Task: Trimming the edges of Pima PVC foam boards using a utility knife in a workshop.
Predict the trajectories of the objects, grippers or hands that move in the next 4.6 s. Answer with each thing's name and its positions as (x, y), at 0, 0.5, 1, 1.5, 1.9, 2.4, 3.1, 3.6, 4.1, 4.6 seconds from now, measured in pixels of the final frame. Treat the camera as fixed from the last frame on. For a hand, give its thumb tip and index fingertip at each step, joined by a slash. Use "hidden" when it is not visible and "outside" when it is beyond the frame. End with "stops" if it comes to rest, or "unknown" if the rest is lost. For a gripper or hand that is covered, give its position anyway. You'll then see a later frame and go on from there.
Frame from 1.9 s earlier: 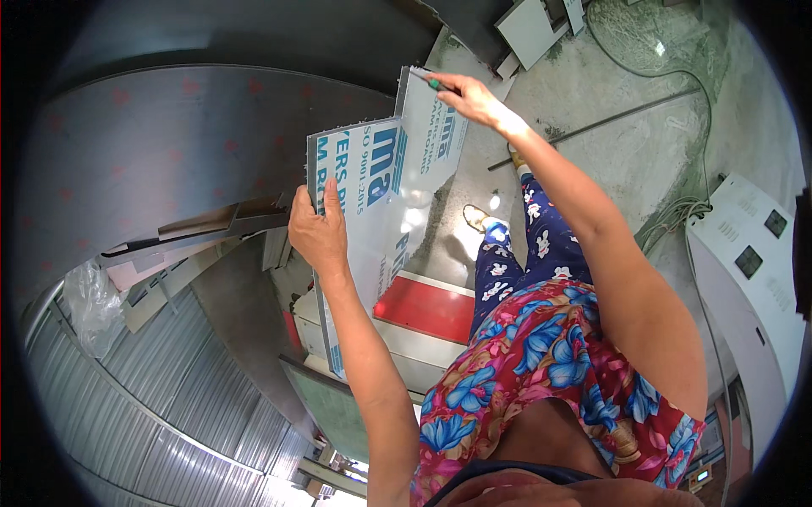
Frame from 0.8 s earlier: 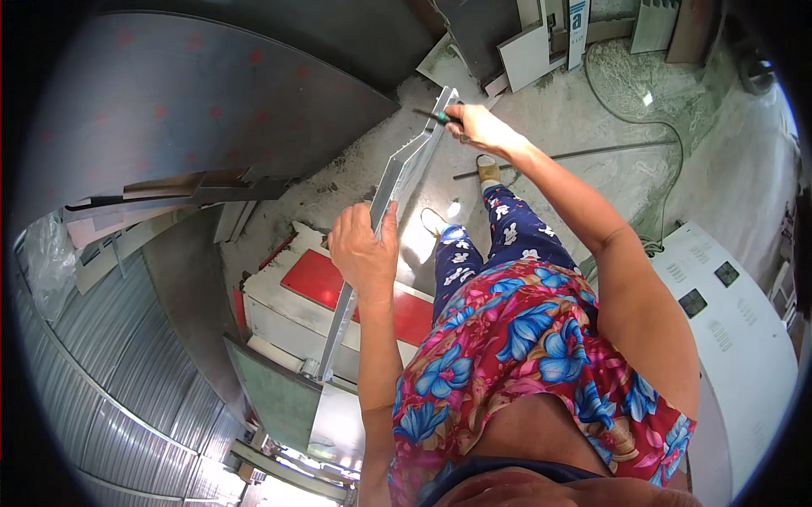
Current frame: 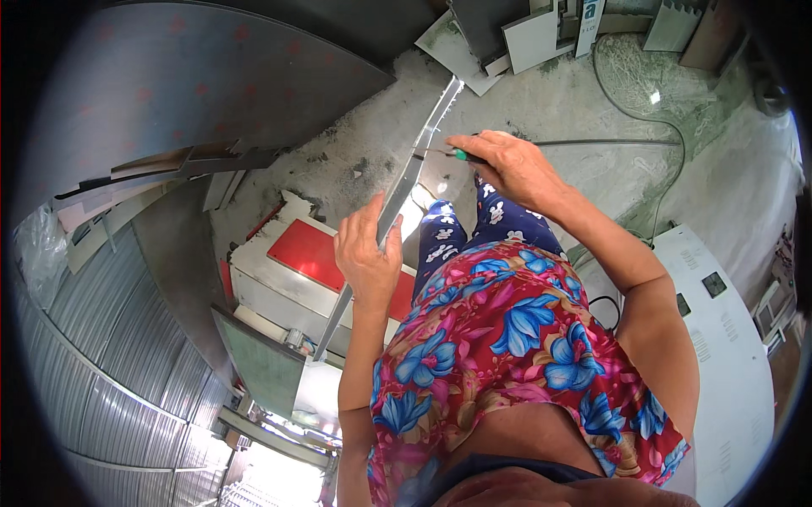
notched grey foam board with blue lettering: (396, 203) (383, 212) (367, 225) (364, 228) (367, 228) (366, 229) (363, 237) (367, 241) stops
green and black utility knife: (462, 155) (466, 195) (453, 185) (453, 181) (456, 166) (460, 149) (457, 163) (459, 165) (462, 163) (492, 128)
left hand: (392, 218)/(375, 193) (414, 238)/(407, 205) (412, 248)/(406, 214) (408, 251)/(403, 217) (412, 253)/(408, 216) (411, 256)/(408, 217) (411, 262)/(406, 224) (413, 263)/(409, 228) stops
right hand: (476, 166)/(454, 142) (482, 195)/(456, 185) (464, 183)/(444, 173) (465, 185)/(444, 174) (468, 168)/(447, 160) (469, 155)/(451, 147) (462, 166)/(448, 158) (463, 166)/(455, 162) (466, 168)/(456, 161) (495, 139)/(488, 123)

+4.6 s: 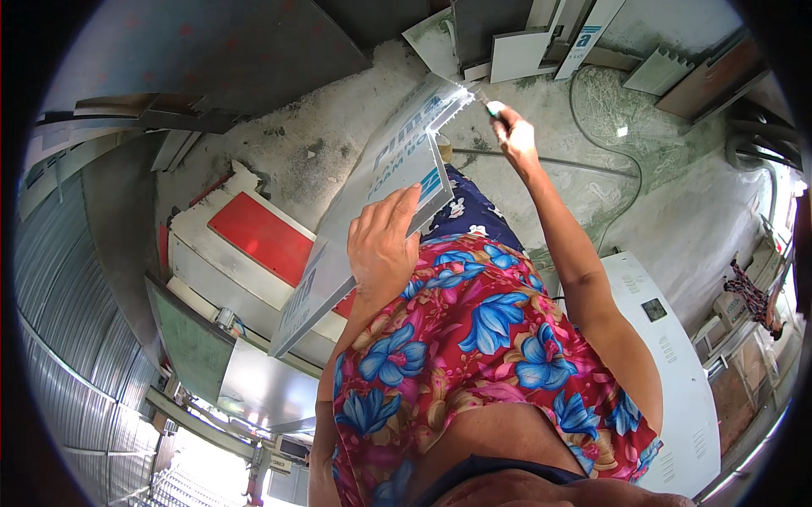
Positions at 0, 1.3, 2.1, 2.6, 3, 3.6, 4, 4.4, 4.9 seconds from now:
notched grey foam board with blue lettering: (362, 194) (410, 174) (429, 174) (441, 174) (444, 175) (438, 181) (436, 167) (376, 234) (364, 281)
green and black utility knife: (492, 112) (486, 96) (476, 150) (481, 126) (469, 130) (472, 116) (485, 98) (400, 163) (396, 189)
left hand: (409, 227)/(415, 185) (414, 184)/(409, 147) (428, 190)/(425, 155) (438, 192)/(434, 157) (440, 192)/(435, 156) (421, 184)/(406, 150) (417, 152)/(399, 118) (365, 204)/(350, 169) (361, 248)/(343, 215)
right hand: (493, 123)/(489, 106) (488, 106)/(486, 96) (491, 159)/(480, 137) (483, 136)/(475, 120) (475, 142)/(470, 127) (468, 131)/(468, 118) (472, 111)/(475, 101) (394, 157)/(396, 149) (393, 185)/(396, 181)

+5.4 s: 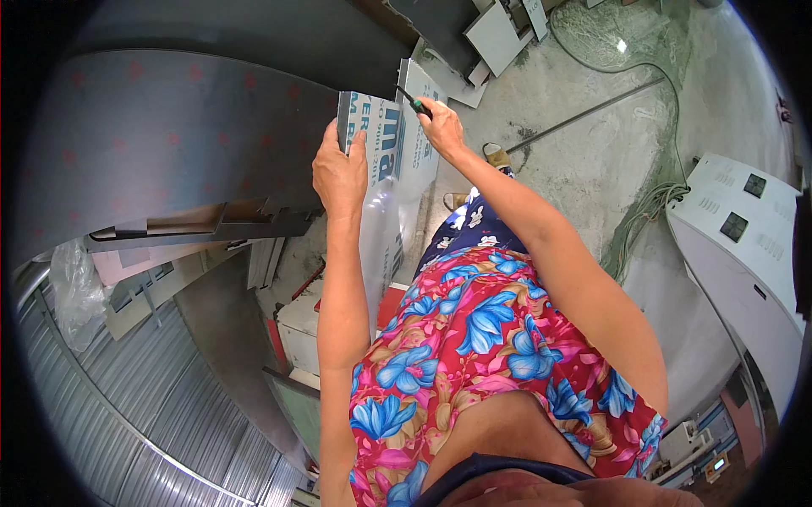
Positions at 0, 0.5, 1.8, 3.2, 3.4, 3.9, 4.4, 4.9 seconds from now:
notched grey foam board with blue lettering: (387, 177) (362, 148) (296, 204) (348, 400) (350, 394) (341, 380) (359, 365) (361, 360)
green and black utility knife: (419, 106) (393, 96) (366, 45) (337, 397) (361, 412) (342, 405) (347, 383) (348, 374)
left hand: (360, 135)/(341, 122) (332, 104)/(314, 98) (294, 153)/(278, 144) (337, 429)/(332, 431) (339, 424)/(333, 425) (335, 414)/(326, 413) (346, 410)/(341, 411) (348, 411)/(343, 412)
right hand: (419, 114)/(419, 102) (394, 104)/(390, 91) (365, 57)/(363, 49) (344, 399)/(333, 396) (365, 414)/(352, 409) (351, 403)/(333, 410) (356, 381)/(344, 389) (356, 372)/(345, 378)

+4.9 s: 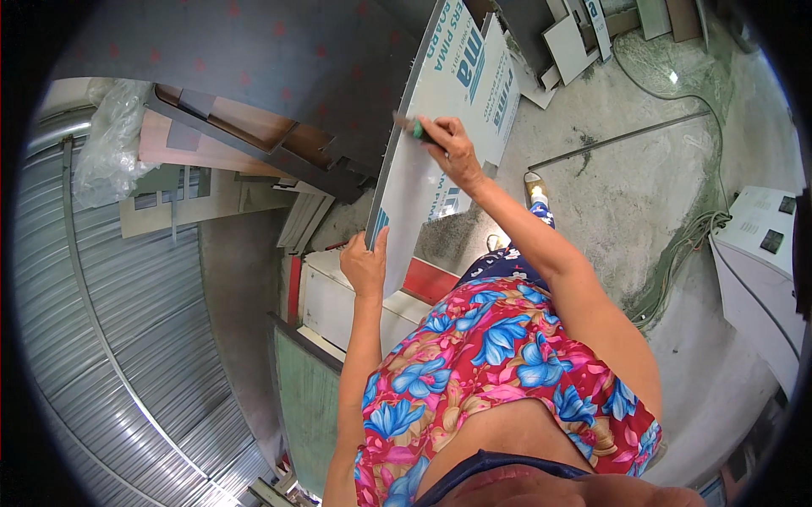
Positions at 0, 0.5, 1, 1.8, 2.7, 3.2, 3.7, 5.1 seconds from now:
notched grey foam board with blue lettering: (440, 124) (451, 108) (457, 104) (463, 101) (466, 87) (463, 81) (464, 72) (456, 66)
green and black utility knife: (419, 131) (432, 119) (433, 115) (451, 68) (470, 14) outside outside outside
left hand: (385, 229)/(372, 242) (390, 216)/(378, 227) (395, 213)/(383, 224) (402, 208)/(389, 220) (403, 191)/(390, 208) (399, 184)/(386, 196) (399, 178)/(384, 191) (392, 167)/(379, 181)
right hand: (425, 150)/(418, 120) (439, 132)/(433, 100) (443, 127)/(433, 96) (457, 86)/(452, 52) (471, 35)/(470, 4) (473, 10)/outside outside outside

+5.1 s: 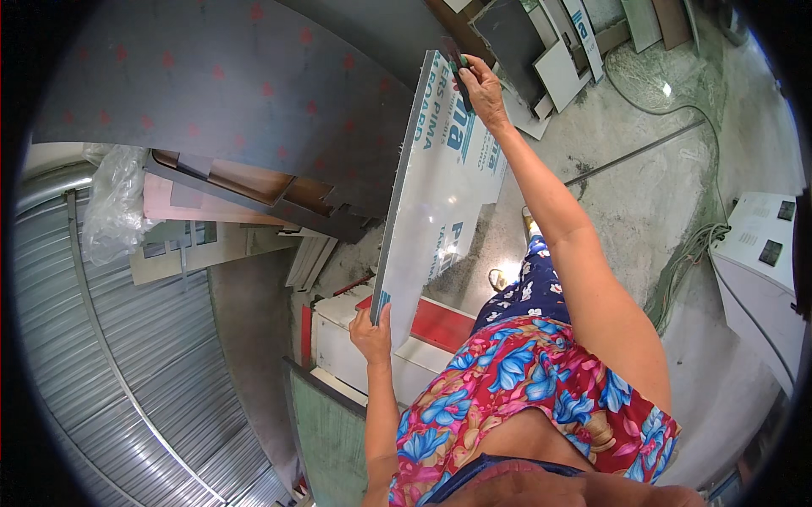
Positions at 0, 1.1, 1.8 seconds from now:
green and black utility knife: (462, 74) (449, 80) (446, 85)
right hand: (460, 70)/(454, 58) (449, 74)/(446, 60) (446, 81)/(443, 66)

